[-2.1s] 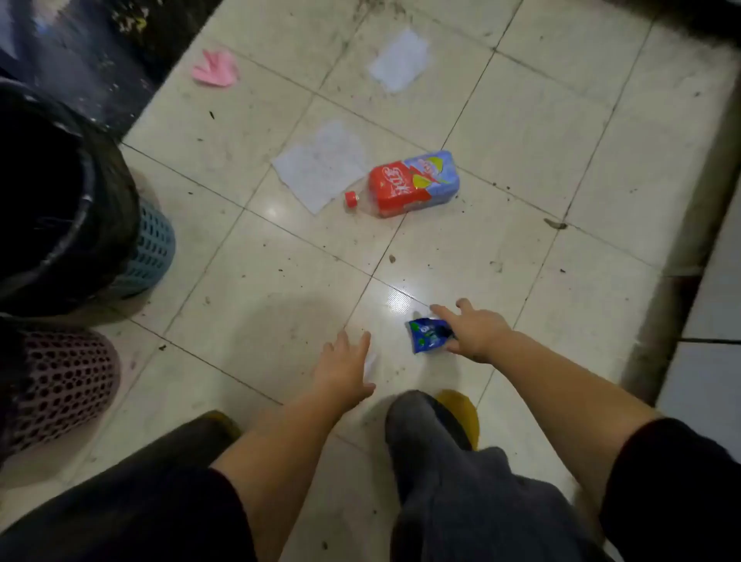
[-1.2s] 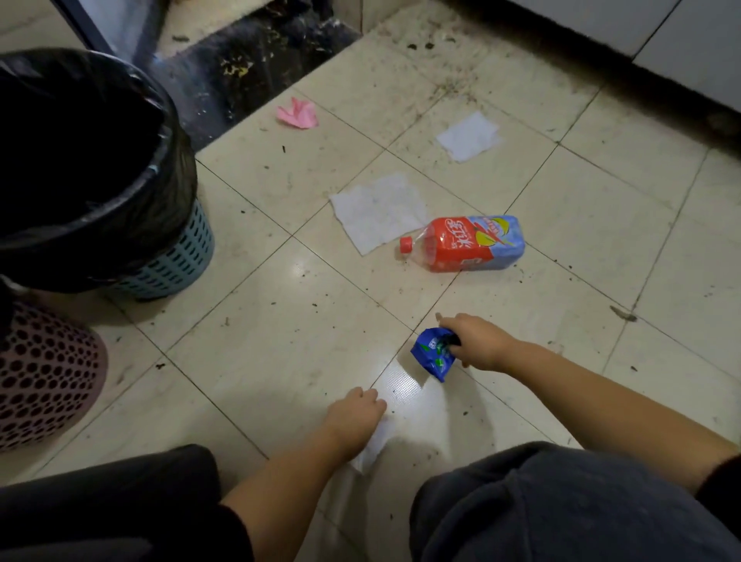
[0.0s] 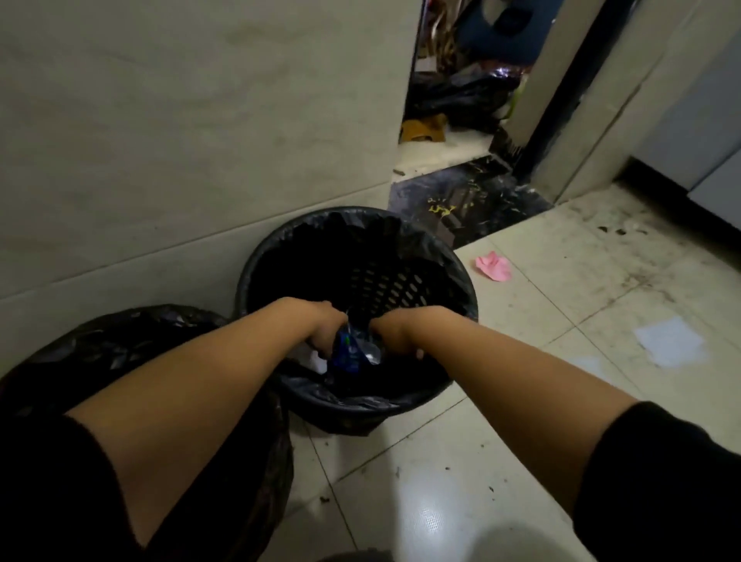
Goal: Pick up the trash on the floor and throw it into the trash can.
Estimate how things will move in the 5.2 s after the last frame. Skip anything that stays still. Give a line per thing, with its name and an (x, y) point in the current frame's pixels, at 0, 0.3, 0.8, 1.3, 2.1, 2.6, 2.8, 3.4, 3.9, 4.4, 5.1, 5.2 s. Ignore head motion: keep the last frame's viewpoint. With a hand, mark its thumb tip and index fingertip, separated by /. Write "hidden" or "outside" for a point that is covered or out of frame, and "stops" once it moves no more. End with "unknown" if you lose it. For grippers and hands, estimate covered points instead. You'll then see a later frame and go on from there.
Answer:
blue snack wrapper: (353, 350) (386, 368) (386, 368) (386, 368) (386, 368) hidden hidden hidden hidden hidden hidden hidden
small white paper scrap: (311, 359) (336, 360) (336, 360) (336, 360) (336, 360) hidden hidden hidden hidden hidden hidden hidden
large white tissue: (588, 367) (588, 367) (588, 367) (562, 419) (364, 298) (367, 352) stops
red and blue iced tea bottle: (689, 484) (689, 484) (680, 479) (684, 475) (561, 279) (176, 299) (42, 463) (165, 484) (180, 459) stops
left hand: (327, 349)/(339, 325) (469, 238)/(461, 236) (591, 439)/(580, 398) (559, 426)/(548, 415) (338, 304)/(337, 294) (83, 382)/(75, 341) outside outside (241, 216)/(239, 192) (518, 182)/(515, 180) (515, 285)/(508, 261) (510, 284)/(503, 267)
right hand: (381, 348)/(374, 333) (535, 254)/(522, 252) (706, 531)/(668, 440) (682, 517)/(660, 441) (523, 304)/(567, 207) (173, 321)/(237, 153) (54, 449)/(108, 302) (185, 503)/(170, 395) (300, 210)/(297, 222) (610, 223)/(611, 216) (644, 343)/(647, 325) (644, 338)/(647, 329)

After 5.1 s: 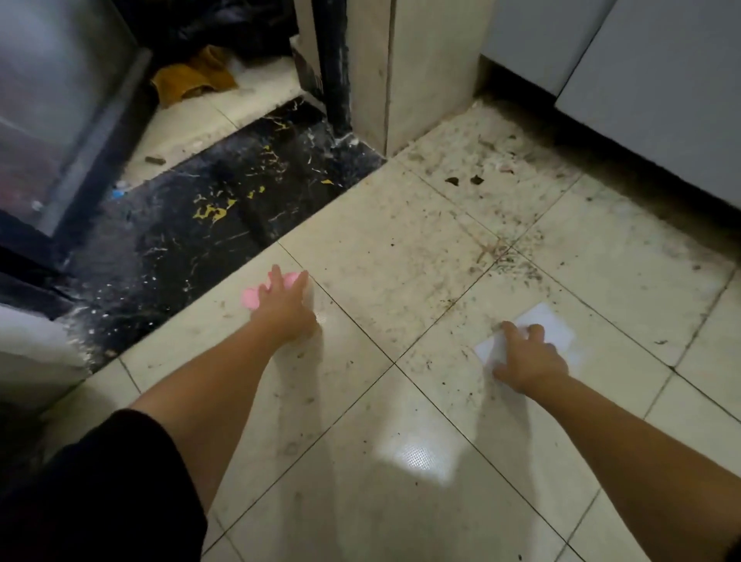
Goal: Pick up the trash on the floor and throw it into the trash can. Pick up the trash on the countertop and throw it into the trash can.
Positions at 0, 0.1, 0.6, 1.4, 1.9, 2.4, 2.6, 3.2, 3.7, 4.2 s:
crumpled pink paper: (269, 291) (269, 294) (232, 275) outside outside stops
small white tissue: (530, 337) (531, 335) (348, 269) outside hidden hidden hidden hidden hidden hidden
left hand: (314, 316)/(309, 276) (308, 317)/(302, 288) (201, 293)/(218, 279) outside outside unknown
right hand: (496, 361)/(504, 327) (498, 351)/(506, 332) (338, 282)/(341, 272) outside outside unknown

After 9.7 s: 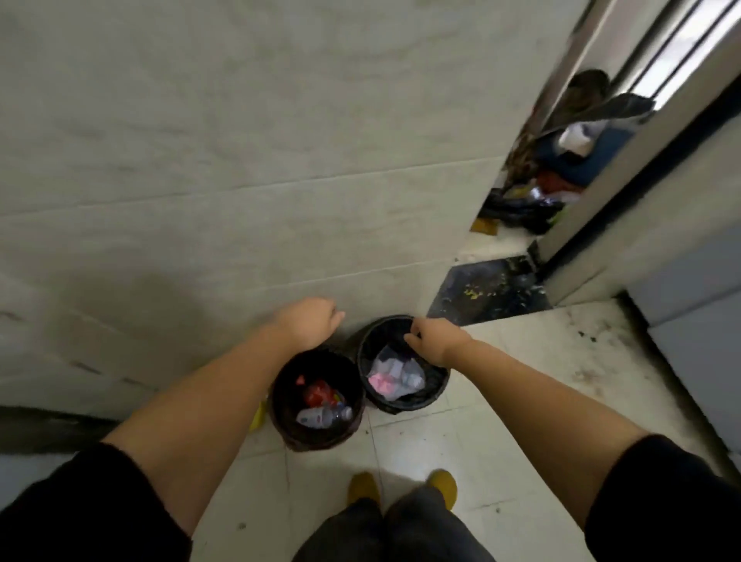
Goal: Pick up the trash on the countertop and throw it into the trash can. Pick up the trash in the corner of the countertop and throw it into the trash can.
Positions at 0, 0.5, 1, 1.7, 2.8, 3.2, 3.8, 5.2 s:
left hand: (340, 312)/(328, 319) (633, 419)/(595, 408) outside outside outside outside unknown
right hand: (407, 333)/(418, 333) (703, 508)/(699, 520) outside unknown

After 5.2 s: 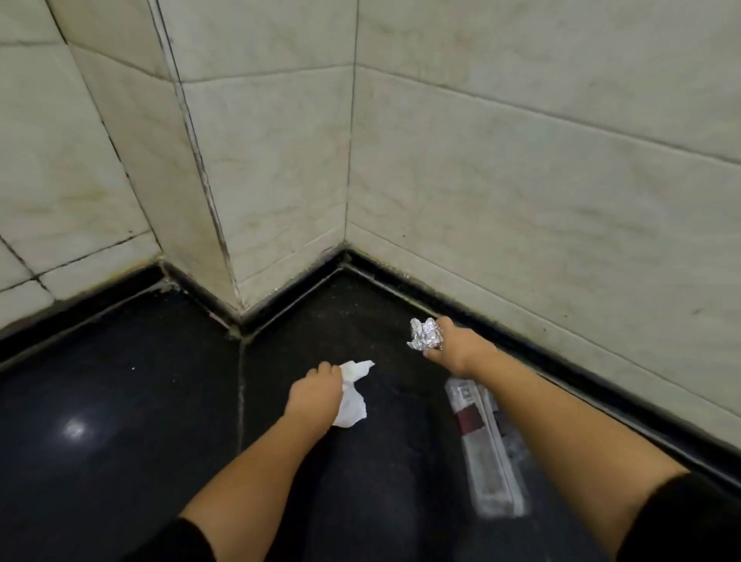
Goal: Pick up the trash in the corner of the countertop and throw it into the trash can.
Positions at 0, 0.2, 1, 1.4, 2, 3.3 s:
white paper towel sheet: (351, 393) (367, 486) hidden hidden hidden hidden
clear bottle with pink cap: (482, 440) (548, 544) hidden hidden hidden hidden
crumpled foil ball: (425, 335) (449, 385) hidden hidden hidden hidden
left hand: (330, 385)/(330, 370) (336, 466)/(332, 449) unknown
right hand: (424, 351)/(439, 325) (450, 409)/(462, 372) unknown

